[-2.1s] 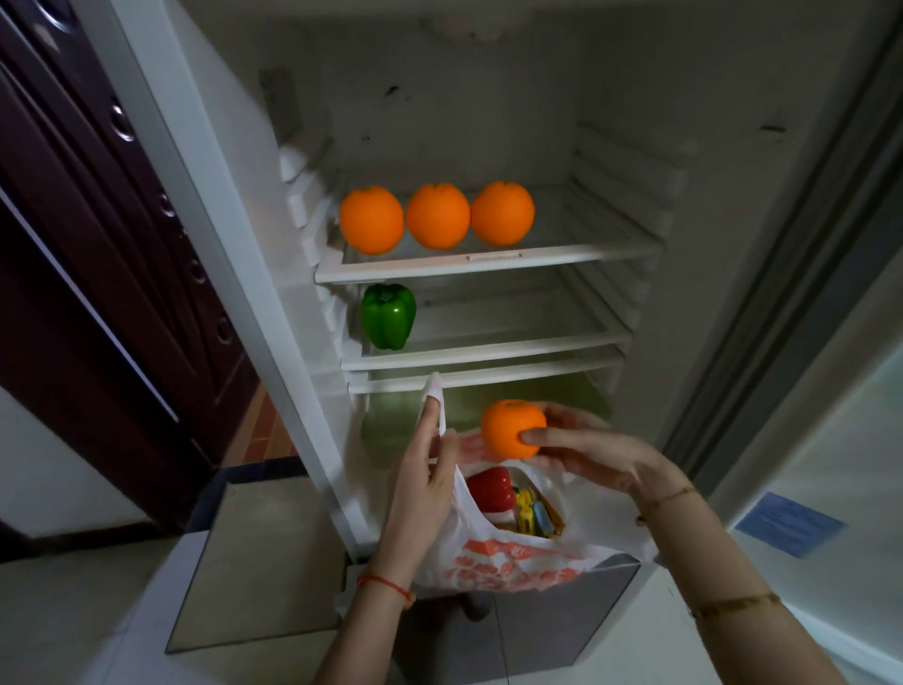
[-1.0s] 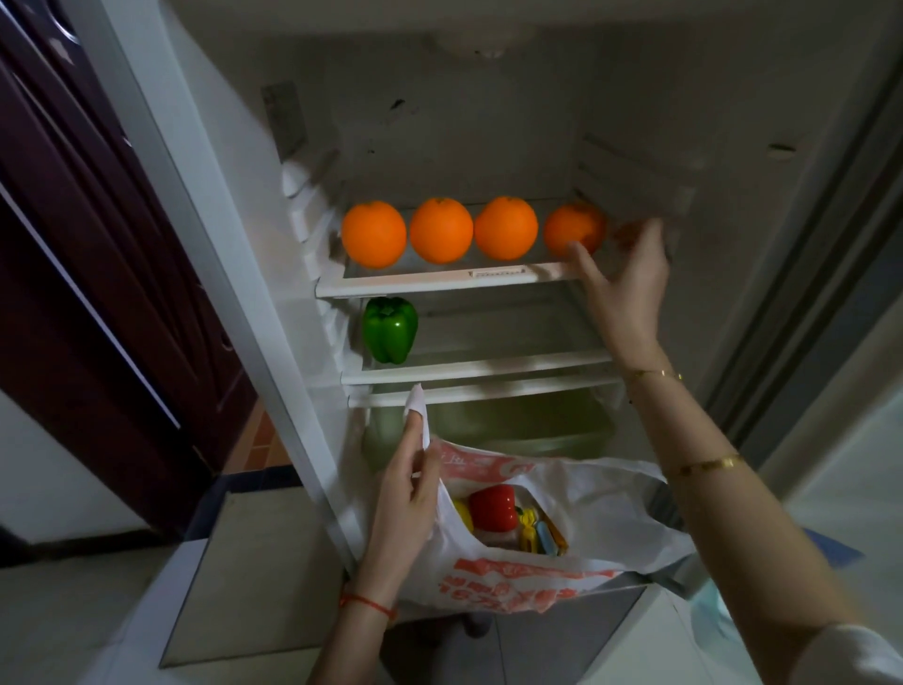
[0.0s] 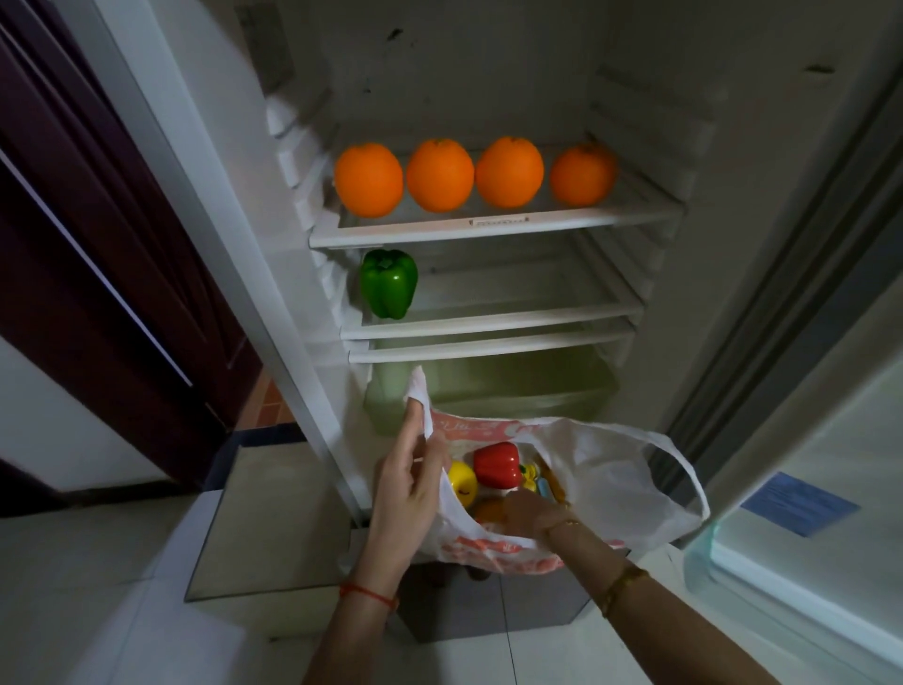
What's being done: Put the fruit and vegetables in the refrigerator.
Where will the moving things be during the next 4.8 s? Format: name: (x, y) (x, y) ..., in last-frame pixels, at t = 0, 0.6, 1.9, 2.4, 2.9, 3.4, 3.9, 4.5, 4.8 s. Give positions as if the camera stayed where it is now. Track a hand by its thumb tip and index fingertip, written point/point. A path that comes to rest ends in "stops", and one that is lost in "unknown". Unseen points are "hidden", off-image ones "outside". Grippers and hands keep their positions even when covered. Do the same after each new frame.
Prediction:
white plastic bag with red print: (557, 494) (544, 506) (545, 512) (541, 511) (537, 512) (530, 481) (524, 480) (515, 485) (503, 490)
clear water bottle: hidden (501, 480) (789, 548) (771, 553) (766, 532) stops
red bell pepper: (497, 465) (497, 465) (497, 465) (497, 465) (497, 465) (490, 460) (491, 452) (491, 303) (445, 276)
left hand: (444, 438)/(433, 395) (440, 419)/(425, 371) (508, 398)/(499, 352) (505, 398)/(491, 350) (466, 412)/(452, 360) (424, 438)/(421, 401) (434, 429)/(431, 388) (432, 413)/(430, 373) (432, 408)/(418, 366)
right hand: (465, 510)/(472, 502) (491, 491)/(506, 452) (765, 521)/(810, 512) (750, 521)/(842, 508) (549, 459)/(535, 457) (493, 471)/(502, 429) (494, 478)/(501, 415) (481, 321)/(511, 280) (441, 296)/(469, 249)

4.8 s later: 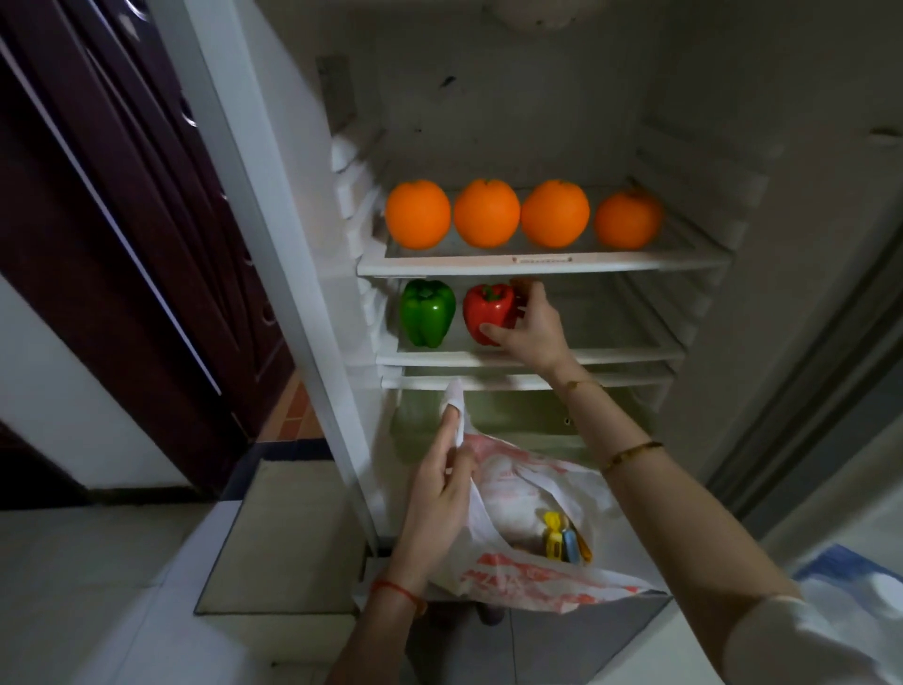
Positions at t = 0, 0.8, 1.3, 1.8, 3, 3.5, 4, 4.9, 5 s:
white plastic bag with red print: (536, 537) (558, 539) (581, 541) (571, 545) (558, 541) (581, 548) (573, 543) stops
potato: (520, 562) (520, 562) (518, 574) (522, 487) (545, 320) stops
yellow apple: (484, 554) (484, 554) (484, 554) (484, 554) (484, 554) (472, 558) (481, 552) (716, 163) (713, 157)
left hand: (468, 443)/(456, 399) (462, 466)/(467, 418) (474, 484)/(459, 479) (459, 475)/(454, 423) (464, 474)/(474, 481) (460, 504)/(475, 522) (458, 496)/(453, 508) (510, 436)/(500, 393) (509, 433)/(497, 389)
right hand: (481, 330)/(511, 286) (536, 424)/(538, 447) (518, 564)/(528, 542) (531, 505)/(530, 466) (538, 439)/(543, 455) (460, 573)/(482, 547) (457, 558)/(473, 537) (682, 185)/(744, 128) (680, 176)/(727, 137)

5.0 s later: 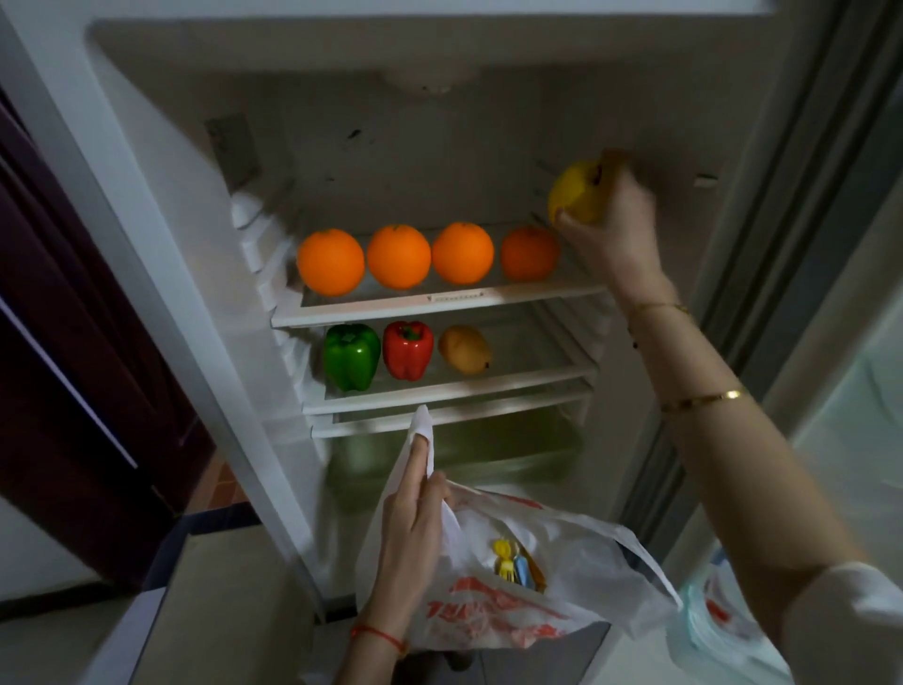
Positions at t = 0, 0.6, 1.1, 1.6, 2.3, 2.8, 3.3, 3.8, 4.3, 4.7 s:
white plastic bag with red print: (508, 572) (505, 571) (514, 584) (523, 581) (517, 571) (490, 575) (528, 588) (536, 586) (536, 597) (497, 599)
yellow apple: (583, 198) (570, 242) stops
yellow and blue wrapped candies: (512, 562) (512, 562) (512, 562) (504, 571) (497, 567) (578, 564) (863, 655) (761, 673) stops
left hand: (438, 468)/(422, 426) (431, 465)/(416, 423) (431, 502)/(431, 469) (452, 546)/(455, 542) (462, 527)/(467, 539) (516, 510)/(518, 467) (569, 588)/(573, 544) (556, 515)/(552, 476) (533, 509)/(531, 459) (475, 519)/(475, 480)
right hand: (559, 215)/(593, 180) (556, 263)/(578, 228) (548, 394)/(554, 416) (508, 582)/(519, 574) (495, 577)/(522, 553) (573, 567)/(588, 581) (846, 645)/(880, 677) (758, 662)/outside (791, 574)/(805, 604) (542, 568)/(546, 582)

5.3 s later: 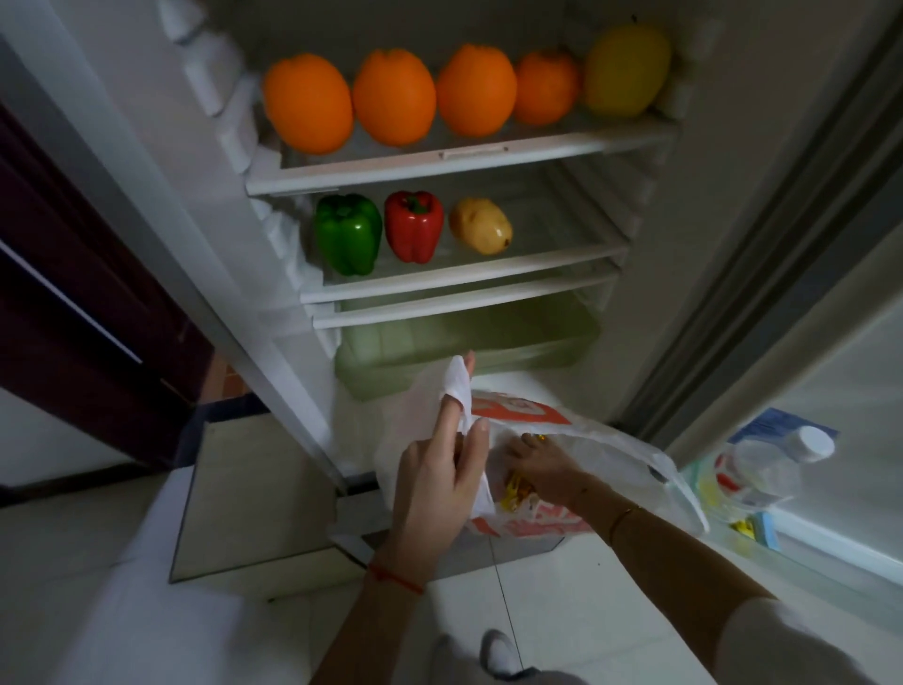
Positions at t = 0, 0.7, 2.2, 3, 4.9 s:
white plastic bag with red print: (522, 473) (525, 472) (581, 483) (549, 493) (520, 462)
gold and yellow wrapped candies: (519, 480) (523, 432) (768, 519) stops
gold wrapped candy: hidden (553, 479) (553, 479) (553, 479) (522, 480)
left hand: (483, 419)/(472, 370) (505, 384)/(499, 372) (609, 408)/(600, 385) (553, 420)/(539, 384) (496, 402)/(485, 373)
right hand: (536, 499)/(524, 474) (518, 448)/(523, 427) (750, 526)/(778, 547) (568, 464)/(567, 463) (515, 453)/(517, 461)

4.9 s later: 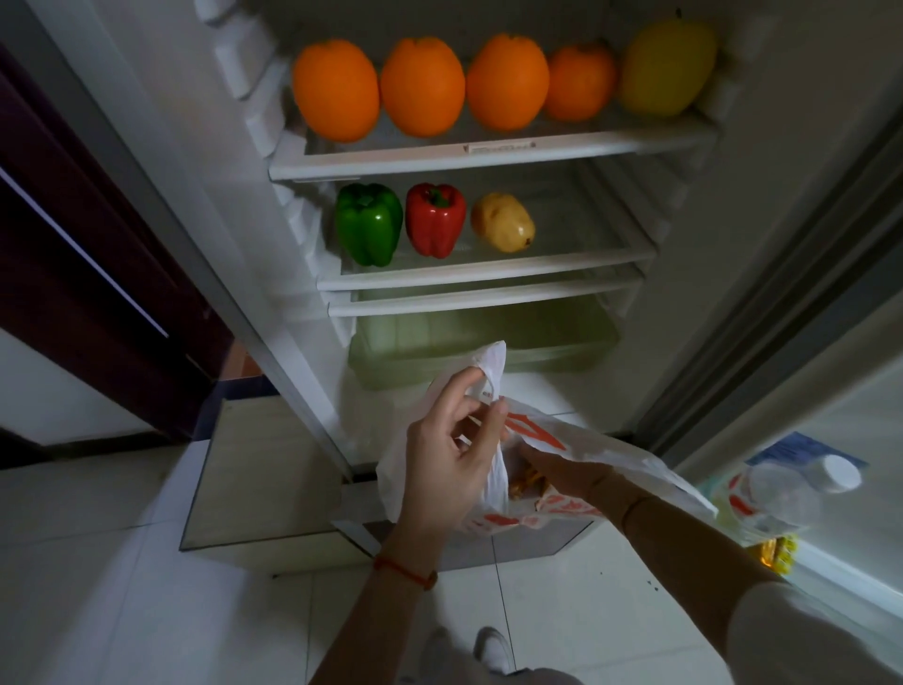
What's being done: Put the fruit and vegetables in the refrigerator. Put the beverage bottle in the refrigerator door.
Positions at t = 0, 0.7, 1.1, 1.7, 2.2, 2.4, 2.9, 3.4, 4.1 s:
white plastic bag with red print: (522, 466) (527, 461) (517, 469) (539, 459) (549, 466) (548, 467) (543, 465) (524, 462) (399, 531)
gold wrapped candy: (526, 483) (529, 481) (534, 455) (756, 481) (860, 551) (805, 548) (822, 578) hidden hidden
left hand: (503, 404)/(493, 373) (509, 407)/(504, 371) (524, 404)/(524, 369) (670, 429)/(665, 380) (712, 446)/(709, 400) (702, 442)/(695, 397) (675, 431)/(675, 389) (589, 411)/(592, 374) (201, 498)/(210, 542)
right hand: (521, 456)/(522, 464) (531, 480)/(526, 471) (517, 491)/(518, 442) (727, 501)/(741, 490) (841, 559)/(834, 587) (791, 545)/(815, 586) (862, 551)/(861, 579) (704, 501)/(735, 540) (400, 468)/(418, 492)

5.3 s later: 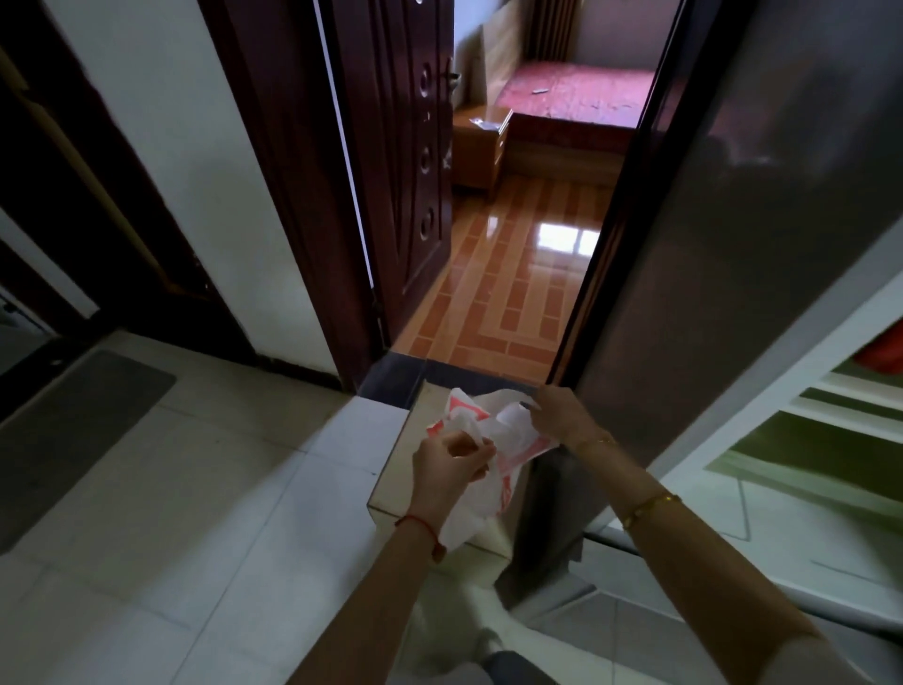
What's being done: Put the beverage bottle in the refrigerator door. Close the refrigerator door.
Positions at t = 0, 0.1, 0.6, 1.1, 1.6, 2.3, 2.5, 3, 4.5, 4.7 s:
white plastic bag with red print: (487, 445) (492, 446) (513, 480) (504, 479) (485, 481) (485, 481) (485, 481) (485, 481) hidden hidden
left hand: (497, 448)/(484, 442) (506, 447)/(493, 444) (532, 477)/(540, 479) (482, 442)/(475, 422) (502, 500)/(514, 467) outside outside unknown
right hand: (529, 407)/(528, 398) (532, 417)/(536, 412) (544, 435)/(539, 438) (552, 430)/(563, 403) (643, 595)/(677, 556) outside unknown

